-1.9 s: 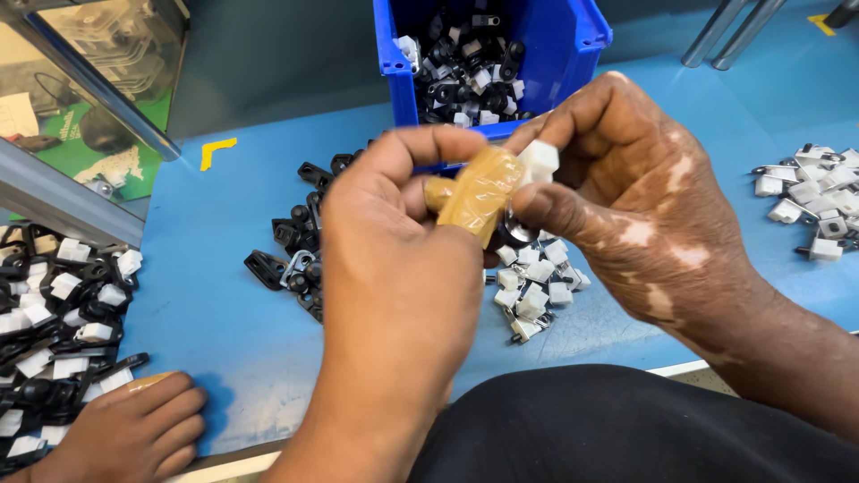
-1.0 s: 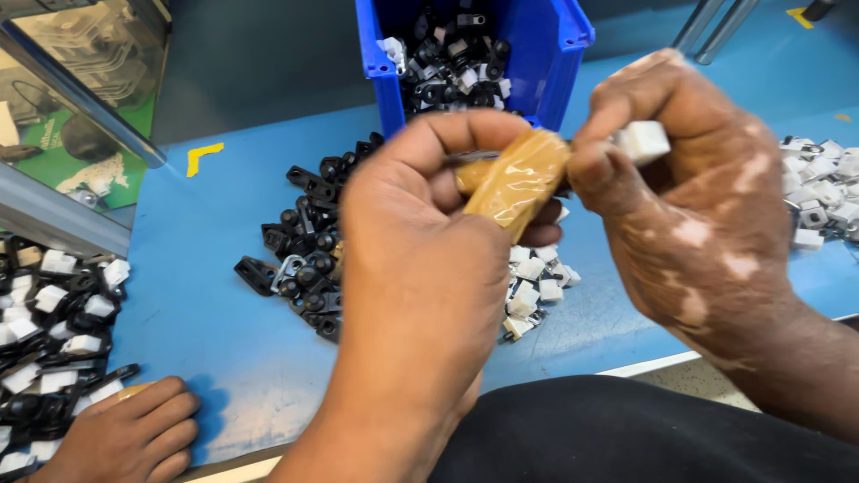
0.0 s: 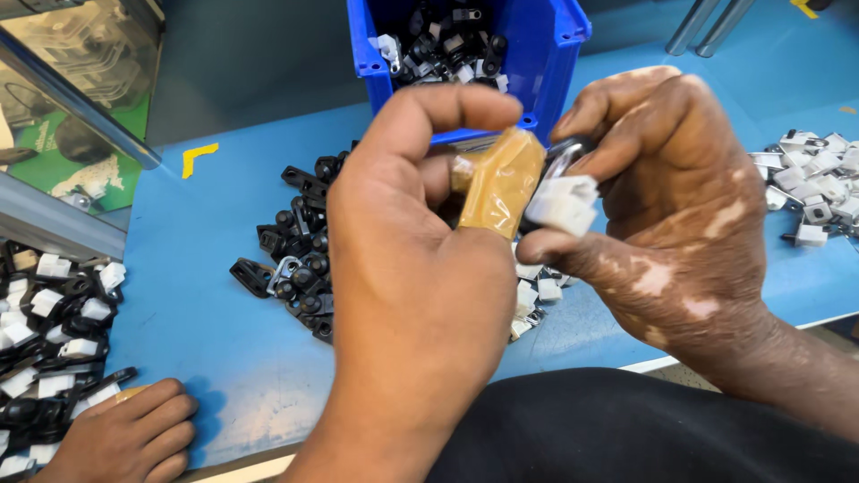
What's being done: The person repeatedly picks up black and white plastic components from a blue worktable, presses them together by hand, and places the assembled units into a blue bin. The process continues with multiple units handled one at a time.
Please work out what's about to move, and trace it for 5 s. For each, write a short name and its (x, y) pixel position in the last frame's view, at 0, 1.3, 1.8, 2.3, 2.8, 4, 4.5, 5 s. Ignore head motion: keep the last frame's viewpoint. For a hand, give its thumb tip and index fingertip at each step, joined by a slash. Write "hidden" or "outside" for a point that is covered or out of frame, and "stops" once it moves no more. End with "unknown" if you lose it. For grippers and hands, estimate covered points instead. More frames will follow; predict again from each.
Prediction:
white plastic block with metal tab: hidden (489, 250) (496, 205) (515, 158) (528, 160) (533, 148) (559, 166) (555, 193)
black plastic link: hidden (352, 325) (469, 239) (484, 172) (503, 217) (502, 164) (539, 148) (537, 173)
left hand: (502, 210)/(513, 99) (388, 307)/(370, 294) (441, 224)/(466, 223) (492, 199)/(492, 144) (492, 160)/(483, 143) (487, 130)/(463, 84) (496, 153)/(492, 116) (487, 155)/(498, 144)
right hand: (548, 263)/(603, 172) (481, 270)/(491, 247) (507, 230)/(493, 197) (524, 185)/(513, 161) (536, 206)/(559, 146) (512, 178)/(520, 123) (525, 226)/(584, 127) (515, 247)/(549, 154)

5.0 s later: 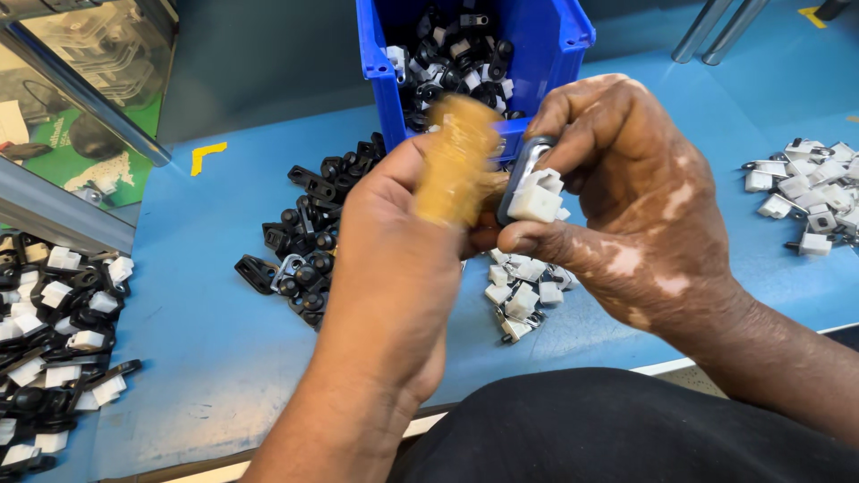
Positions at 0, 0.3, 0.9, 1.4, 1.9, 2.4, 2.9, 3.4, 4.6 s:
white plastic block with metal tab: (537, 196) (506, 112) hidden hidden hidden hidden hidden hidden hidden
black plastic link: (519, 177) (515, 94) hidden hidden hidden hidden hidden hidden hidden
white plastic block with metal tab: hidden hidden (486, 305) (474, 312) (521, 224) (536, 171) (531, 178) (642, 141) (817, 125)
black plastic link: hidden hidden (435, 259) (439, 286) (485, 253) (499, 210) (492, 179) (619, 186) (834, 188)
left hand: (475, 160)/(488, 149) (410, 256)/(400, 241) (429, 297)/(430, 262) (447, 302)/(429, 281) (465, 284)/(468, 241) (469, 200)/(503, 204) (456, 186)/(502, 211) (554, 195)/(585, 166) outside
right hand: (497, 248)/(532, 159) (546, 187)/(547, 130) (524, 308)/(499, 290) (470, 329)/(456, 298) (515, 250)/(513, 223) (549, 201)/(546, 158) (552, 196)/(538, 158) (654, 166)/(672, 112) (835, 154)/(796, 128)

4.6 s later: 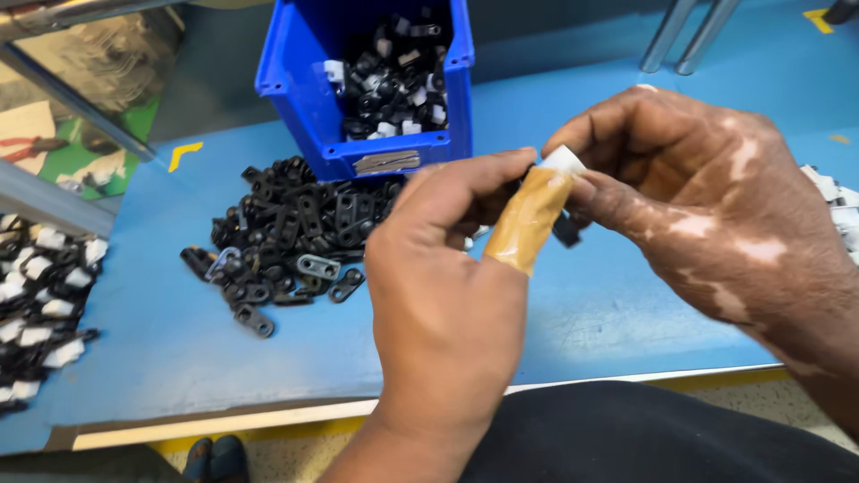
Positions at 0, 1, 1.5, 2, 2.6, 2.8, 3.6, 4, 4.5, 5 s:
white plastic block with metal tab: (562, 164) (375, 167) (280, 174) (316, 140) (420, 124) (395, 166) (313, 180) (335, 152) hidden hidden
black plastic link: (564, 225) (368, 190) (295, 207) (303, 162) (386, 127) (370, 134) (312, 163) (328, 142) hidden hidden
white plastic block with metal tab: (399, 331) (399, 331) (399, 331) (399, 331) (399, 331) (399, 331) (399, 331) (399, 331) (398, 336) (414, 246)
left hand: (537, 200)/(534, 144) (338, 191)/(354, 155) (269, 178)/(277, 162) (249, 162)/(263, 130) (354, 136)/(344, 103) (340, 134)/(324, 97) (272, 186)/(271, 136) (243, 235)/(253, 216) (292, 280)/(298, 256) (309, 282)/(333, 239)
right hand: (566, 192)/(558, 165) (365, 197)/(397, 148) (259, 200)/(311, 154) (290, 168)/(325, 124) (365, 119)/(389, 100) (364, 187)/(372, 146) (295, 223)/(339, 161) (351, 196)/(356, 126) (386, 338)/(383, 319) (383, 267)/(396, 244)

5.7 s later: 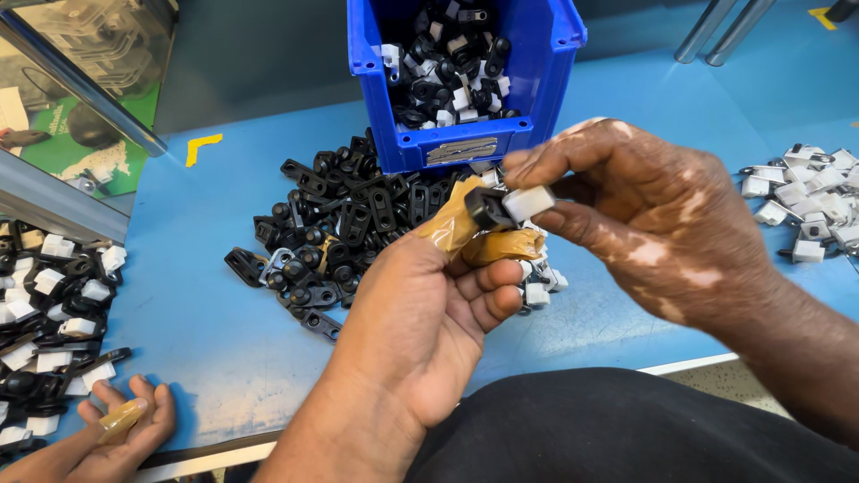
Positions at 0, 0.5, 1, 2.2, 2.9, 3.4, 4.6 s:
white plastic block with metal tab: (528, 203) (519, 145) (541, 138) (735, 66) (743, 133) (507, 165) hidden
black plastic link: (489, 209) (508, 173) (520, 178) (615, 63) (678, 96) (511, 152) hidden
left hand: (468, 217)/(504, 202) (491, 182)/(482, 124) (501, 172)/(494, 136) (574, 133)/(560, 50) (599, 152)/(589, 80) (463, 162)/(493, 147) (444, 307)/(438, 301)
right hand: (545, 224)/(537, 180) (534, 179)/(532, 122) (553, 182)/(579, 120) (636, 117)/(639, 69) (622, 216)/(708, 103) (511, 234)/(554, 156) (570, 208)/(577, 175)

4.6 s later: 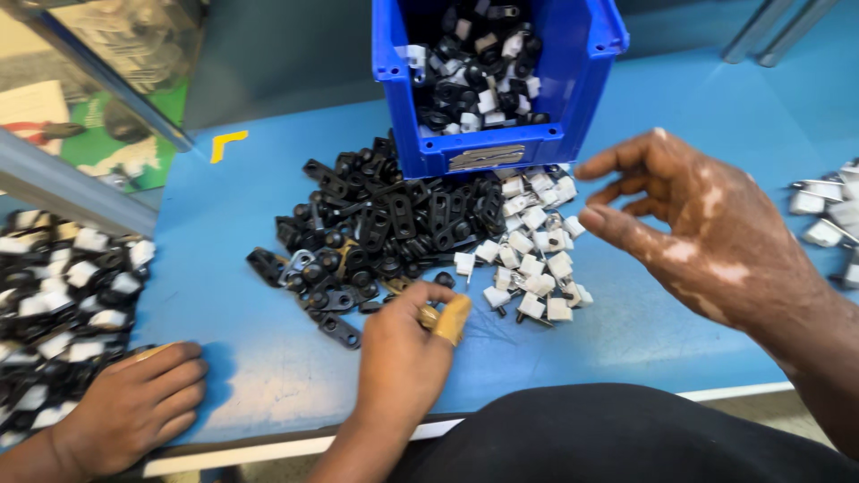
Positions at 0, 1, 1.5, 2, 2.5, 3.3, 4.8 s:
left hand: (459, 317)/(453, 310) (505, 336)/(493, 326) (512, 326)/(494, 327) (509, 331)/(495, 324) (507, 335)/(496, 323) (503, 339)/(495, 324) (393, 380)/(294, 291)
right hand: (594, 225)/(603, 189) (624, 312)/(633, 318) (625, 311)/(633, 318) (625, 314)/(634, 318) (626, 313)/(633, 319) (626, 314)/(633, 320) (630, 267)/(636, 273)

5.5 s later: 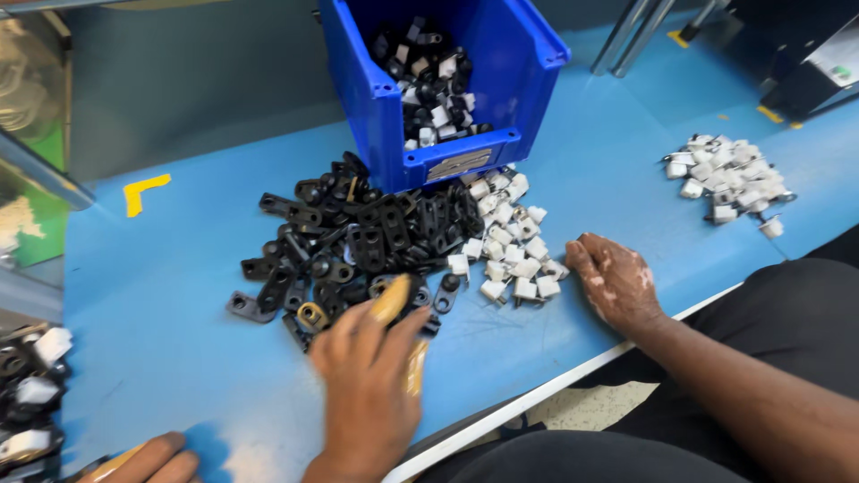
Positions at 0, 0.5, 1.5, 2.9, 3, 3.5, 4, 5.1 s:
bunch of black plastic links: (356, 252) (373, 256) (397, 247) (412, 244) (413, 242) (407, 259) stops
black plastic link: hidden hidden hidden hidden hidden (383, 249) (299, 329) (368, 398)
white plastic block with metal tab: hidden hidden hidden (512, 284) (518, 278) (500, 288) (495, 278) (506, 334)
left hand: (417, 361)/(422, 306) (420, 339)/(380, 284) (430, 287)/(424, 249) (473, 333)/(466, 295) (469, 312)/(456, 280) (372, 274)/(373, 208) (293, 349)/(287, 295) (366, 426)/(362, 385)
right hand: (573, 244)/(579, 265) (584, 235)/(579, 257) (461, 345)/(436, 284) (520, 313)/(505, 280) (515, 309)/(511, 268) (493, 315)/(504, 280) (486, 303)/(499, 269) (505, 363)/(498, 328)

